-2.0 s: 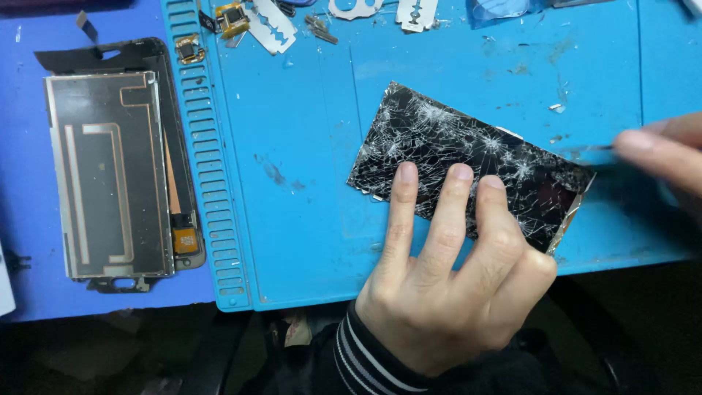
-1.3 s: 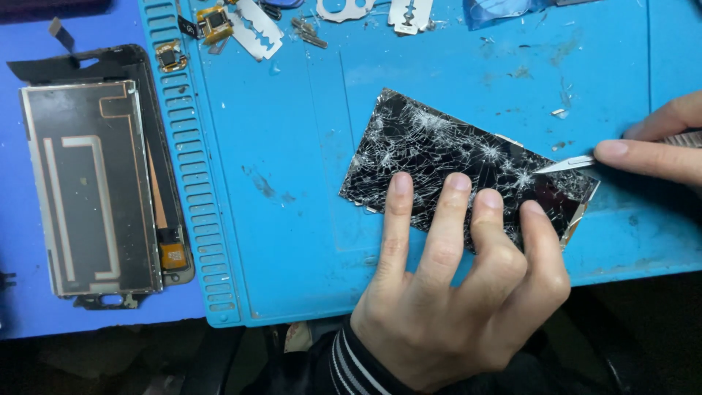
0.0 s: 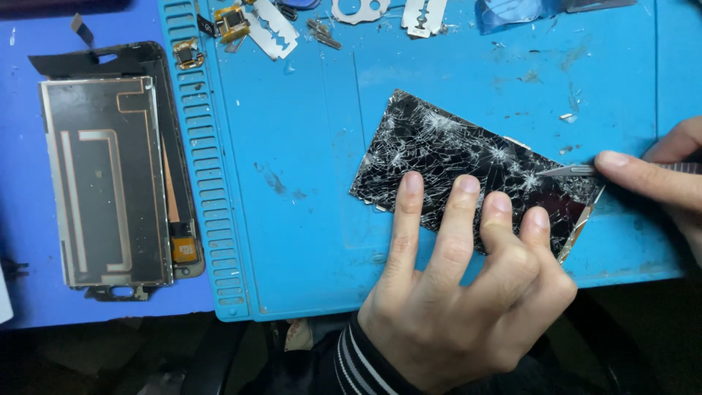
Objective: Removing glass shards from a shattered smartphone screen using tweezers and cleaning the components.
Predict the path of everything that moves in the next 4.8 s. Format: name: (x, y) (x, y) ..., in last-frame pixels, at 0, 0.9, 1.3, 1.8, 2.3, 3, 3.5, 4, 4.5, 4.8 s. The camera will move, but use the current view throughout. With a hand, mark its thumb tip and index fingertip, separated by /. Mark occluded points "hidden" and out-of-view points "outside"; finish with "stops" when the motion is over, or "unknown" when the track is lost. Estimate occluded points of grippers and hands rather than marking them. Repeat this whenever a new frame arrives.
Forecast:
metal scalpel: (587, 170) (590, 174) (592, 175) (592, 171) (585, 170) (591, 156) (581, 178) (585, 180) (577, 152) (579, 152)
left hand: (530, 217)/(532, 223) (531, 225)/(531, 225) (531, 225)/(531, 225) (528, 224)/(526, 231) (530, 230)/(525, 234) (527, 236)/(530, 235) (527, 232)/(527, 233) (517, 227)/(521, 232) (514, 220)/(513, 244) (514, 220)/(515, 245)
right hand: (644, 183)/(604, 176) (640, 196)/(610, 181) (639, 201)/(613, 176) (639, 202)/(614, 167) (635, 192)/(603, 172) (654, 193)/(613, 159) (626, 197)/(600, 176) (634, 195)/(602, 180) (629, 152)/(598, 151) (607, 148)/(632, 150)

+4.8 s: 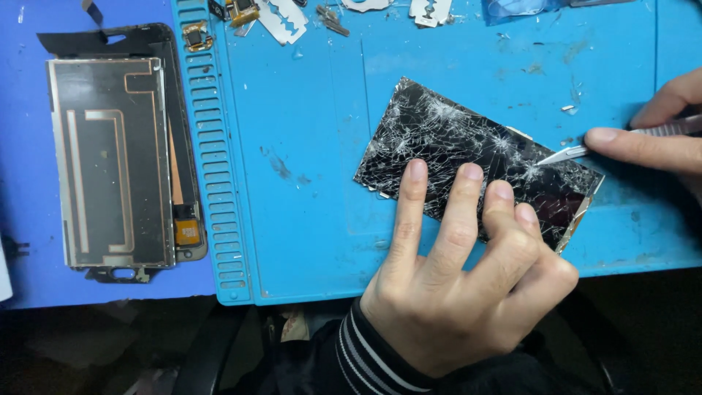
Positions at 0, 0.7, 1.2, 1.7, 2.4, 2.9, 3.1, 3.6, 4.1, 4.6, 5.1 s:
metal scalpel: (579, 151) (580, 159) (601, 153) (580, 157) (585, 164) (578, 159) (581, 161) (578, 156) (578, 162) (585, 173) (577, 158)
right hand: (607, 147)/(631, 150) (659, 187)/(600, 159) (644, 182)/(624, 153) (644, 166)/(596, 157) (632, 183)/(605, 162) (645, 185)/(597, 154) (640, 174)/(599, 156) (639, 182)/(596, 152) (639, 196)/(595, 161) (633, 210)/(609, 177) (650, 172)/(597, 155)

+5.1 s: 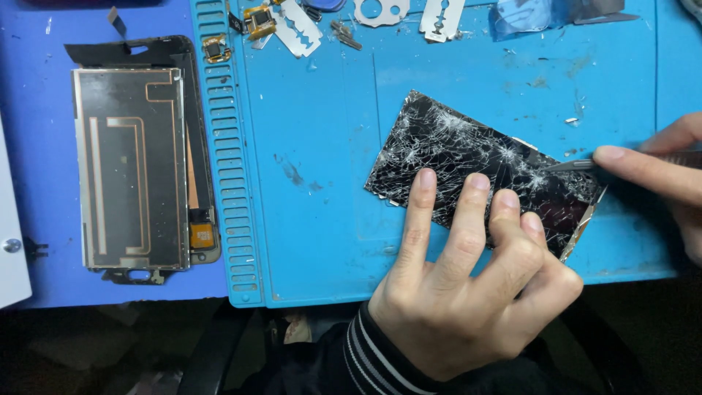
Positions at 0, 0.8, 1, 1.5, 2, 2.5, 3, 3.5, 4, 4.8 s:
metal scalpel: (586, 165) (580, 166) (582, 165) (574, 168) (583, 170) (581, 169) (571, 169) (579, 169) (577, 169) (542, 138)
left hand: (529, 215)/(527, 236) (527, 217)/(527, 239) (530, 215)/(527, 234) (525, 218)/(521, 235) (525, 217)/(522, 238) (523, 218)/(519, 238) (522, 222)/(524, 235) (525, 221)/(522, 234) (525, 225)/(522, 241) (513, 196)/(521, 196)
right hand: (660, 180)/(606, 162) (641, 177)/(599, 161) (625, 184)/(602, 171) (652, 218)/(591, 170) (639, 233)/(605, 171) (656, 206)/(603, 168) (661, 218)/(591, 171) (648, 230)/(595, 169) (646, 219)/(595, 169) (586, 161)/(545, 154)

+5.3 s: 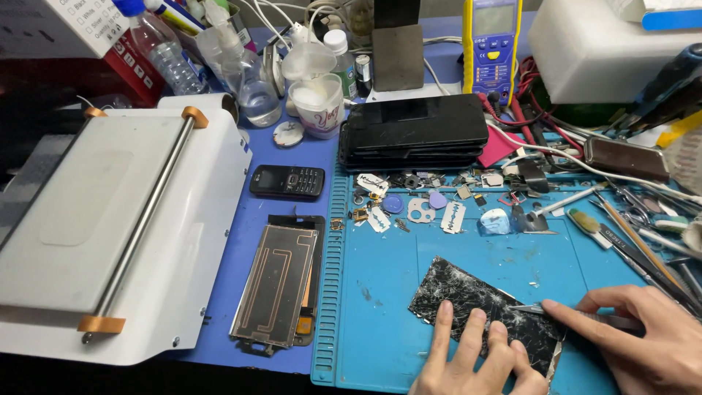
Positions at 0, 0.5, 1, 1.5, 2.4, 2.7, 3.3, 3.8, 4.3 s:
metal scalpel: (537, 309) (553, 319) (558, 332) (567, 332) (581, 326) (574, 329) stops
left hand: (513, 343)/(520, 349) (514, 349)/(515, 358) (509, 356)/(510, 361) (511, 350)/(509, 352) (507, 347)/(507, 356) stops
right hand: (607, 346)/(552, 314) (612, 356)/(564, 317) (610, 351)/(564, 331) (636, 364)/(576, 329) (655, 378)/(589, 323) (632, 360)/(581, 327) (649, 387)/(584, 323) (639, 366)/(582, 321) (628, 358)/(579, 324)

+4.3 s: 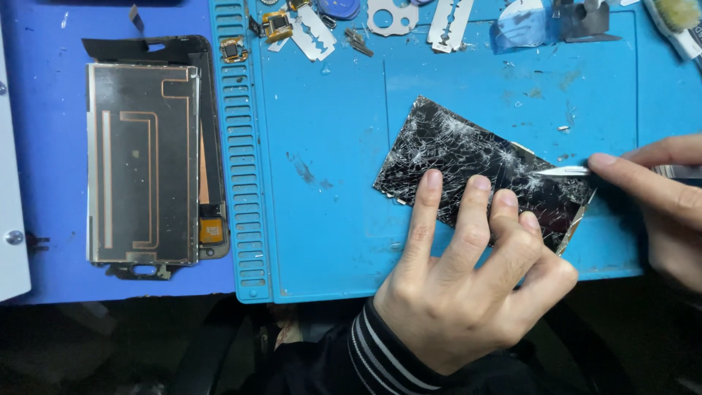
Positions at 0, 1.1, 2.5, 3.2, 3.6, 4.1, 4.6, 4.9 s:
metal scalpel: (581, 171) hidden (565, 150) (581, 154) (581, 167) (579, 157) stops
left hand: (526, 219)/(524, 237) (527, 216)/(525, 234) (534, 213)/(549, 222) (551, 232)/(549, 232) (533, 236)/(536, 240) (532, 217)/(528, 241) stops

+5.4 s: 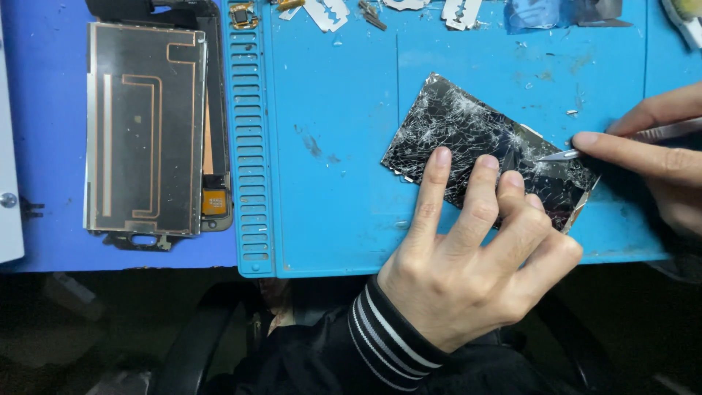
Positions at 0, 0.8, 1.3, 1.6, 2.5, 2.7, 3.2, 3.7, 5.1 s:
metal scalpel: (571, 155) (571, 155) (579, 161) (584, 153) (593, 156) (612, 149) (585, 187) (606, 165) (656, 137)
left hand: (533, 201)/(531, 220) (528, 198)/(529, 217) (528, 196)/(529, 218) (530, 196)/(531, 216) (523, 191)/(527, 222) (523, 189)/(526, 222) (531, 200)/(528, 223) (528, 204)/(536, 230) (543, 211)/(546, 245)
right hand: (641, 158)/(584, 150) (634, 154)/(580, 147) (643, 154)/(592, 150) (651, 143)/(597, 140) (636, 144)/(605, 148) (633, 153)/(615, 133) (650, 210)/(600, 175) (652, 183)/(629, 155) (688, 183)/(668, 130)

